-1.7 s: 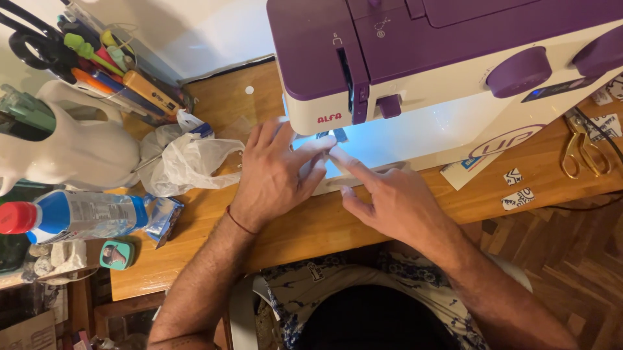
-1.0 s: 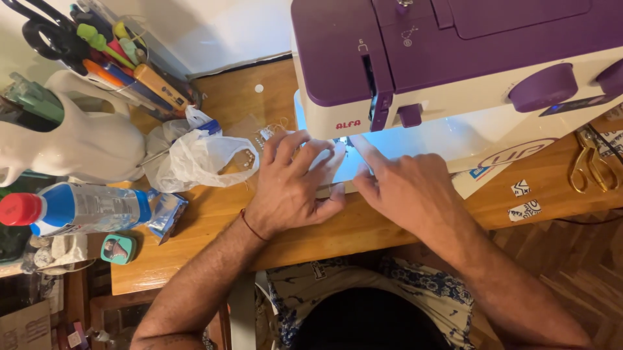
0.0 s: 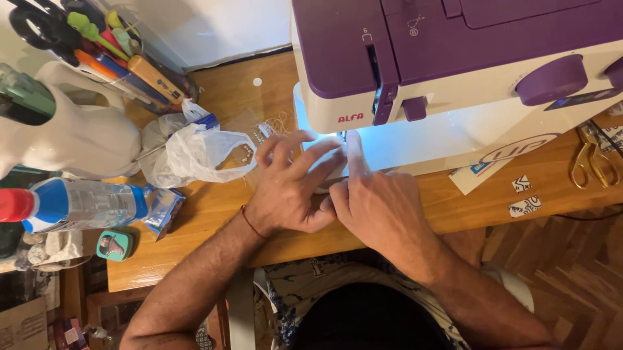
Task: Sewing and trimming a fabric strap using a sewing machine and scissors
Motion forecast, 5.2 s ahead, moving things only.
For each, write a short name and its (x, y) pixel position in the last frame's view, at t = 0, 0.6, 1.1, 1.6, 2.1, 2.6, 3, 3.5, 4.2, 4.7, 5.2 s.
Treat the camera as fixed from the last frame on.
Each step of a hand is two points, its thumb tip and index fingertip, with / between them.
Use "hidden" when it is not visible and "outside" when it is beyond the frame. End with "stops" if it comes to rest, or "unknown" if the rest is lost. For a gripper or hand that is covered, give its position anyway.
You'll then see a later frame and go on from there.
left hand: (338, 198)/(345, 159) (336, 194)/(332, 164) (331, 192)/(338, 154) (331, 188)/(336, 150) (332, 187)/(342, 141) (334, 190)/(344, 139) (337, 191)/(345, 137) (338, 192)/(342, 139) (341, 189)/(347, 133) (346, 190)/(347, 134) (347, 186)/(346, 131)
right hand: (343, 183)/(352, 135) (342, 187)/(353, 132) (344, 181)/(354, 129) (340, 178)/(352, 136) (337, 176)/(353, 162) (347, 183)/(357, 130) (351, 178)/(355, 129) (368, 170)/(360, 133) (444, 147)/(431, 124) (446, 140)/(419, 105) (446, 149)/(419, 110)

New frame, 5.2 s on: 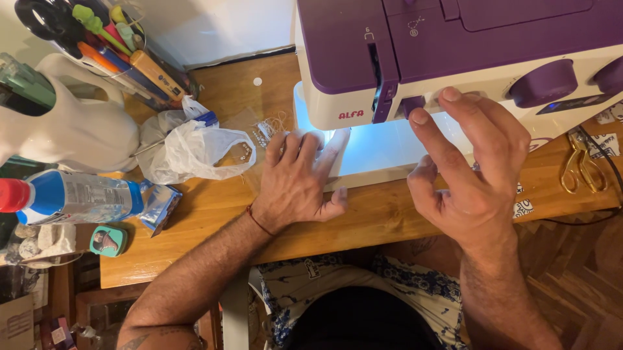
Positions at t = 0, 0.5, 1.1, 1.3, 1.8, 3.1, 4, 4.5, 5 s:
left hand: (345, 186)/(345, 132) (345, 185)/(343, 129) (343, 184)/(342, 129) (341, 184)/(343, 129) (338, 186)/(341, 134) (338, 179)/(339, 130) stops
right hand: (442, 151)/(417, 112) (450, 152)/(418, 111) (459, 152)/(412, 113) (456, 151)/(411, 111) (441, 153)/(417, 112) (442, 155)/(417, 111) (451, 152)/(411, 112) (441, 153)/(412, 112) (439, 154)/(416, 113)

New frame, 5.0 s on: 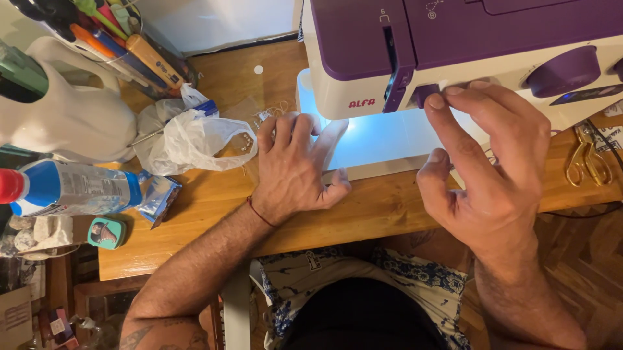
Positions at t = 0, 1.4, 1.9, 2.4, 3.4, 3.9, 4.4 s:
black and white patterned fabric strap: hidden hidden hidden (312, 129) (298, 45) (303, 55) (300, 64)
left hand: (342, 167)/(342, 122) (345, 168)/(336, 124) (344, 172)/(342, 123) (346, 171)/(342, 119) (331, 150)/(319, 81) (329, 139)/(333, 87) (319, 140)/(307, 83)
right hand: (451, 145)/(430, 101) (455, 154)/(422, 106) (452, 153)/(421, 104) (427, 165)/(414, 146) (395, 69)/(382, 49) (378, 63)/(368, 43) (376, 60)/(365, 41)

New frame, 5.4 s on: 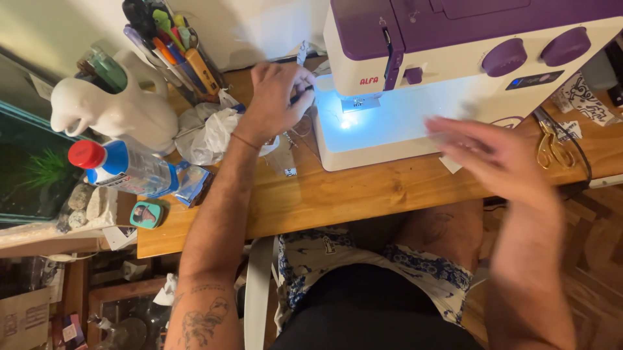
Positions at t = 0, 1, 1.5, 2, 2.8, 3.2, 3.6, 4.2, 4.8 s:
black and white patterned fabric strap: (300, 83) (299, 93) (303, 93) (300, 95) (303, 108) (299, 108) (291, 98) (318, 113) (456, 314)
gold-handled scissors: (549, 139) (549, 139) (552, 138) (478, 141) (340, 147) (354, 156) (392, 181) (403, 173) (403, 173)
left hand: (311, 93)/(313, 88) (303, 111)/(312, 95) (310, 107)/(316, 94) (306, 121)/(312, 94) (318, 129)/(314, 103) (315, 127)/(313, 104) (313, 116)/(315, 88) (348, 76)/(331, 7) outside/(362, 273)
right hand: (446, 156)/(434, 120) (565, 162)/(570, 156) (542, 164)/(557, 172) unknown

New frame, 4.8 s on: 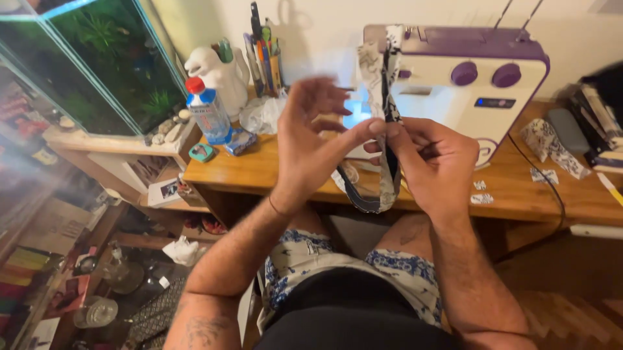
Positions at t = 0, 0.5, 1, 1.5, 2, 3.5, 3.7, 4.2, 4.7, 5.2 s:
black and white patterned fabric strap: (386, 136) (375, 246) (373, 277) (375, 238) (368, 221) (372, 190) (375, 183) (369, 180) (378, 141) (379, 145)
left hand: (378, 127)/(337, 80) (375, 251)/(373, 242) (377, 288)/(371, 272) (368, 229)/(369, 228) (358, 202)/(352, 169) (301, 136)/(304, 134) (308, 145)/(301, 132) (357, 161)/(360, 167) (365, 134)/(364, 131) (366, 127)/(371, 129)
right hand: (391, 127)/(385, 126) (394, 253)/(396, 223) (369, 291)/(373, 281) (386, 234)/(380, 238) (386, 222)/(381, 221) (380, 196)/(380, 192) (376, 186)/(377, 183) (380, 180)/(380, 182) (387, 146)/(388, 147) (387, 141)/(386, 142)

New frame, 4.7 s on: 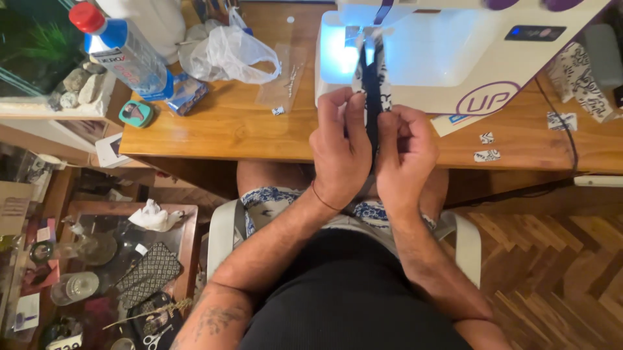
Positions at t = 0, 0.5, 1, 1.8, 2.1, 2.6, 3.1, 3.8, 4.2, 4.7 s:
black and white patterned fabric strap: (372, 107) (373, 112) (403, 109) (429, 121) (445, 114) (457, 121) (481, 120) (444, 164) (369, 223) (342, 197)
left hand: (355, 99)/(353, 93) (355, 88)/(362, 90) (378, 146)/(377, 154) (384, 179)/(382, 176) (390, 189)/(394, 171) (364, 206)/(373, 202) (331, 191)/(340, 194) (329, 171)/(322, 188) (352, 215)/(360, 214) (349, 211)/(318, 211)
right hand: (383, 112)/(385, 112) (384, 104)/(383, 105) (423, 92)/(421, 91) (467, 72)/(462, 76) (491, 71)/(484, 73) (544, 52)/(540, 47) (617, 62)/(606, 52) (559, 146)/(556, 155) (387, 224)/(373, 194) (349, 210)/(353, 201)

